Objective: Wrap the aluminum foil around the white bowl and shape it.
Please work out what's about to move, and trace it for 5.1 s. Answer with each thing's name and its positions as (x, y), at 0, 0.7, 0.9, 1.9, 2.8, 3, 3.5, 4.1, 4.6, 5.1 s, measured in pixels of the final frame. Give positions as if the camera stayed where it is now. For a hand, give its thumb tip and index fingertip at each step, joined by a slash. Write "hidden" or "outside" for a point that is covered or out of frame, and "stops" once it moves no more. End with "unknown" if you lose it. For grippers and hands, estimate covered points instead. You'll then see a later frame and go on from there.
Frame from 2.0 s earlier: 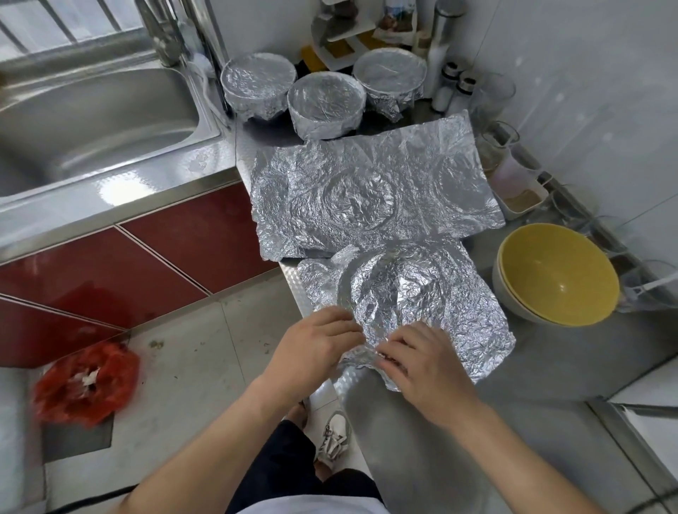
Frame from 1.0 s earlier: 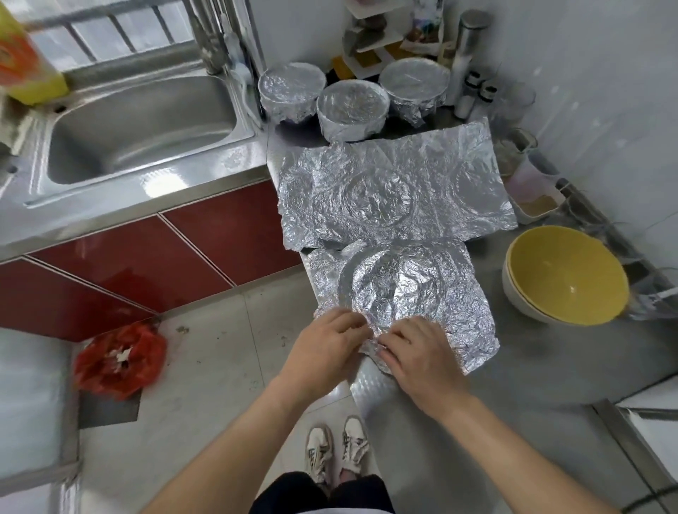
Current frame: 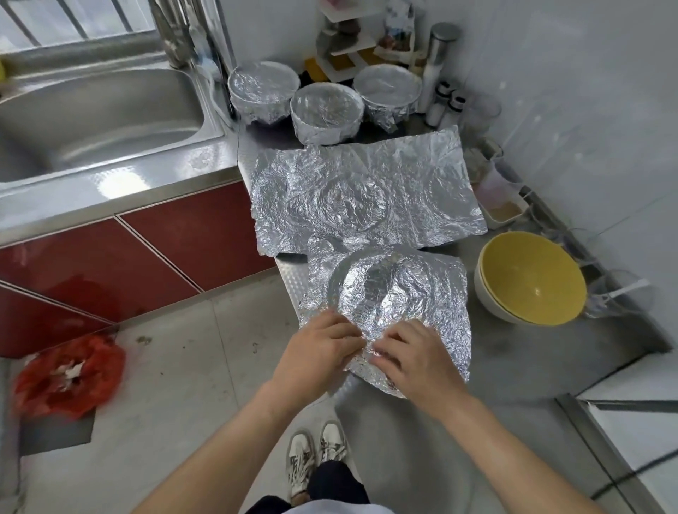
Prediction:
bowl covered in aluminum foil: (387, 300) (386, 310) (386, 311) (387, 331) (385, 324) (385, 322) (384, 321) (383, 318) (380, 315) (378, 313)
left hand: (366, 348)/(365, 346) (340, 355)/(353, 342) (360, 364)/(365, 354) (387, 337)/(383, 297) (357, 367)/(359, 363) (353, 360)/(356, 360) (372, 380)/(375, 366) (356, 367)/(362, 361) (340, 357)/(350, 345) (366, 366)/(372, 355)
right hand: (370, 355)/(376, 349) (375, 359)/(372, 348) (376, 367)/(381, 363) (387, 343)/(398, 309) (367, 375)/(374, 375) (374, 369)/(377, 376) (377, 380)/(382, 370) (380, 361)/(382, 374) (381, 364)/(377, 345) (386, 363)/(384, 352)

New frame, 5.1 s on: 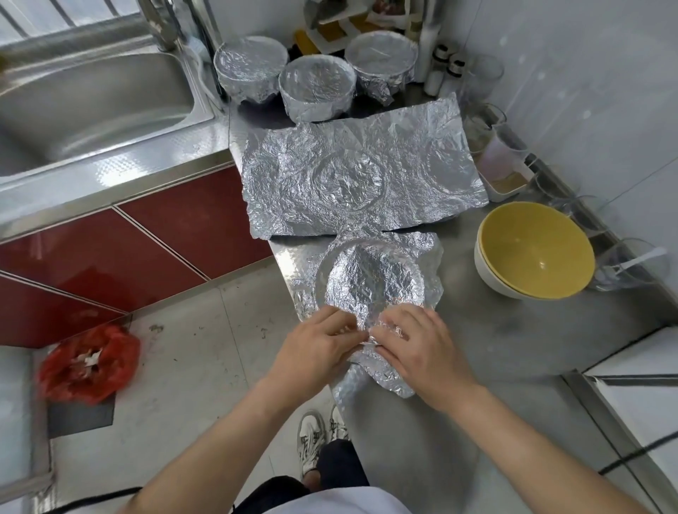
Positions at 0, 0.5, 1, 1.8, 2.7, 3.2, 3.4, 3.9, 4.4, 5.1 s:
bowl covered in aluminum foil: (371, 291) (372, 296) (370, 298) (371, 292) (345, 294) (350, 305) (351, 307) (360, 316) (357, 323) (351, 305)
left hand: (359, 346)/(365, 335) (332, 338)/(349, 330) (374, 312)/(369, 275) (356, 341)/(355, 337) (396, 330)/(397, 317) (330, 252)/(325, 241) (319, 258)/(317, 263) (346, 257)/(344, 251) (333, 263)/(331, 266) (414, 328)/(405, 290)
right hand: (380, 342)/(378, 331) (355, 349)/(358, 340) (380, 313)/(382, 291) (374, 335)/(378, 344) (419, 312)/(444, 283) (401, 275)/(399, 274) (391, 267)/(391, 267) (393, 266)/(394, 265) (384, 267)/(383, 263) (418, 334)/(414, 296)

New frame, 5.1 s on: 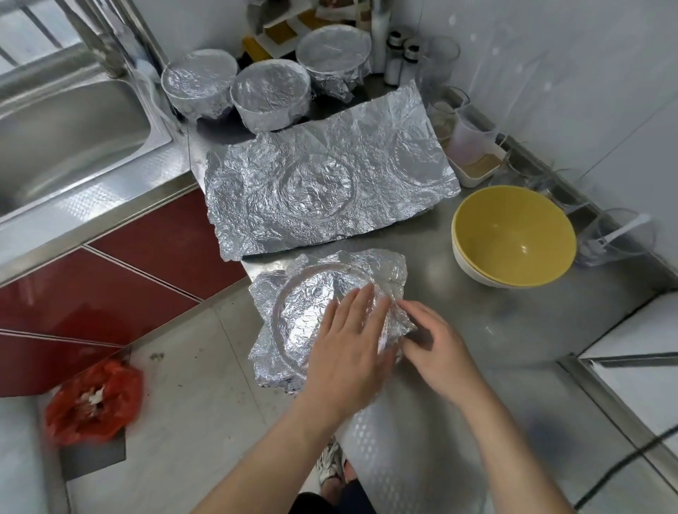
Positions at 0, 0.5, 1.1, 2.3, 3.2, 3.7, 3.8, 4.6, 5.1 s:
bowl covered in aluminum foil: (328, 321) (336, 324) (339, 323) (335, 332) (334, 330) (333, 332) (334, 332) (339, 339) (340, 340)
left hand: (394, 337)/(382, 297) (337, 300)/(328, 270) (291, 287)/(307, 257) (346, 295)/(325, 254) (302, 285)/(291, 263) (293, 292)/(298, 270) (295, 290)/(303, 268) (316, 286)/(325, 267) (324, 280)/(320, 269)
right hand: (402, 341)/(394, 301) (393, 260)/(393, 251) (353, 248)/(350, 258) (360, 278)/(367, 256) (373, 270)/(375, 268) (353, 270)/(354, 297) (354, 273)/(356, 302) (340, 268)/(339, 254) (333, 272)/(322, 266)

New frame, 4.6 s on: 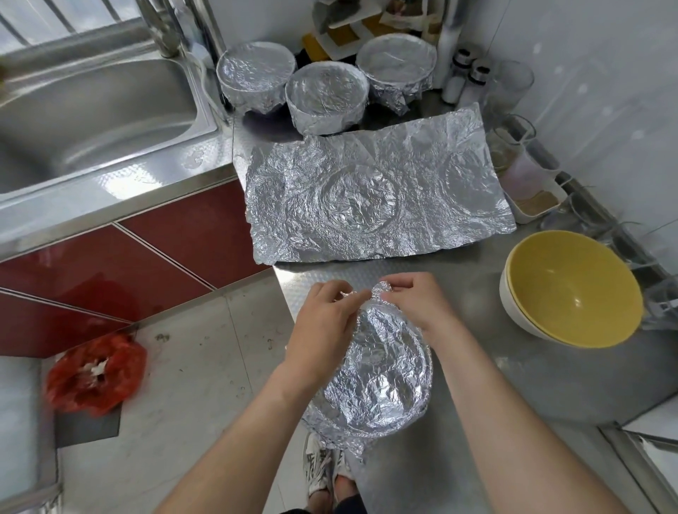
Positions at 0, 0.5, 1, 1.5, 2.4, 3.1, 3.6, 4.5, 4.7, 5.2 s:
bowl covered in aluminum foil: (370, 369) (371, 370) (371, 354) (372, 353) (376, 356) (371, 367) (374, 362) (382, 364) (382, 367) (381, 371)
left hand: (353, 309)/(365, 290) (363, 304)/(359, 291) (336, 325)/(326, 293) (343, 326)/(338, 291) (344, 320)/(349, 286) (326, 326)/(324, 294) (330, 320)/(326, 291) (343, 329)/(345, 295) (342, 325)/(343, 295) (347, 317)/(345, 293)
right hand: (379, 292)/(378, 276) (373, 296)/(361, 287) (404, 307)/(404, 289) (401, 290)/(393, 302) (374, 282)/(367, 282) (362, 302)/(357, 285) (405, 305)/(398, 302) (384, 280)/(384, 281) (368, 297)/(369, 298) (382, 307)/(375, 297)

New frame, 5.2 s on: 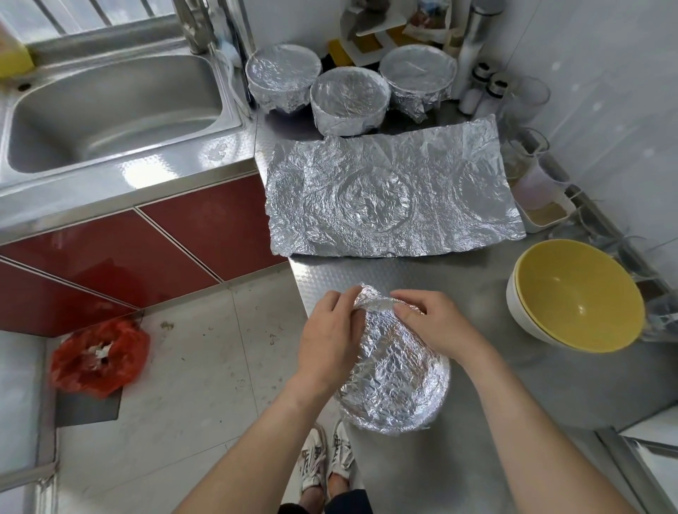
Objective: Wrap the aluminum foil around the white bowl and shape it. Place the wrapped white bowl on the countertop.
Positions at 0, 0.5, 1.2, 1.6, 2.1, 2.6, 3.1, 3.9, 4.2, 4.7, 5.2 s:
bowl covered in aluminum foil: (390, 362) (391, 364) (393, 364) (392, 365) (398, 333) (394, 330) (393, 332) (392, 338) (391, 337) (386, 333) (386, 330)
left hand: (361, 309)/(359, 286) (369, 307)/(368, 289) (368, 305)/(373, 283) (363, 304)/(370, 288) (362, 289)/(354, 265) (349, 291)/(344, 276) (353, 288)/(346, 271) (350, 312)/(337, 288) (350, 306)/(349, 286) (337, 312)/(333, 300) (333, 294)/(333, 284)
right hand: (393, 302)/(387, 292) (400, 280)/(402, 299) (374, 290)/(389, 313) (374, 297)/(371, 307) (433, 282)/(423, 292) (427, 282)/(418, 275) (412, 279)/(416, 264) (416, 287)/(408, 278) (428, 294)/(411, 295) (423, 284)/(420, 268) (434, 293)/(419, 286)

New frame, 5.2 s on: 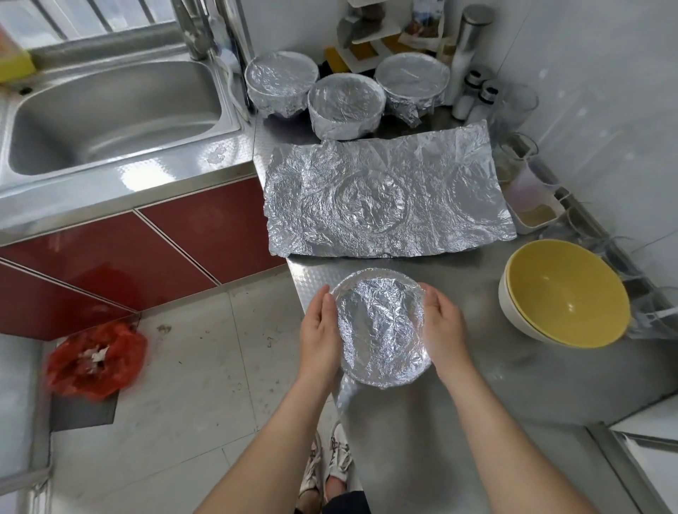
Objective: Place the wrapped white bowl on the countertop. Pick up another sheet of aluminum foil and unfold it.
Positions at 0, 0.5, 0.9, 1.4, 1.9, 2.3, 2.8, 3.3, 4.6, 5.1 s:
bowl covered in aluminum foil: (381, 327) (372, 318) (308, 248) (249, 153) (233, 133) (241, 126) (269, 136) (274, 132) (282, 138) (283, 141)
large rectangular aluminum foil sheet: (387, 196) (387, 196) (387, 196) (387, 196) (387, 196) (391, 207) (407, 213) stops
left hand: (330, 292)/(330, 283) (332, 282)/(331, 274) (261, 207)/(273, 210) (194, 132)/(203, 137) (202, 140)/(215, 138) (213, 129)/(226, 134) (252, 141)/(245, 147) (248, 135)/(247, 141) (247, 121)/(256, 121) (246, 76)/(248, 92)
right hand: (428, 292)/(414, 285) (412, 279)/(405, 270) (344, 205)/(347, 199) (285, 123)/(294, 127) (295, 131)/(295, 118) (307, 165)/(299, 164) (330, 142)/(333, 145) (309, 134)/(304, 147) (306, 127)/(319, 142) (316, 130)/(312, 144)

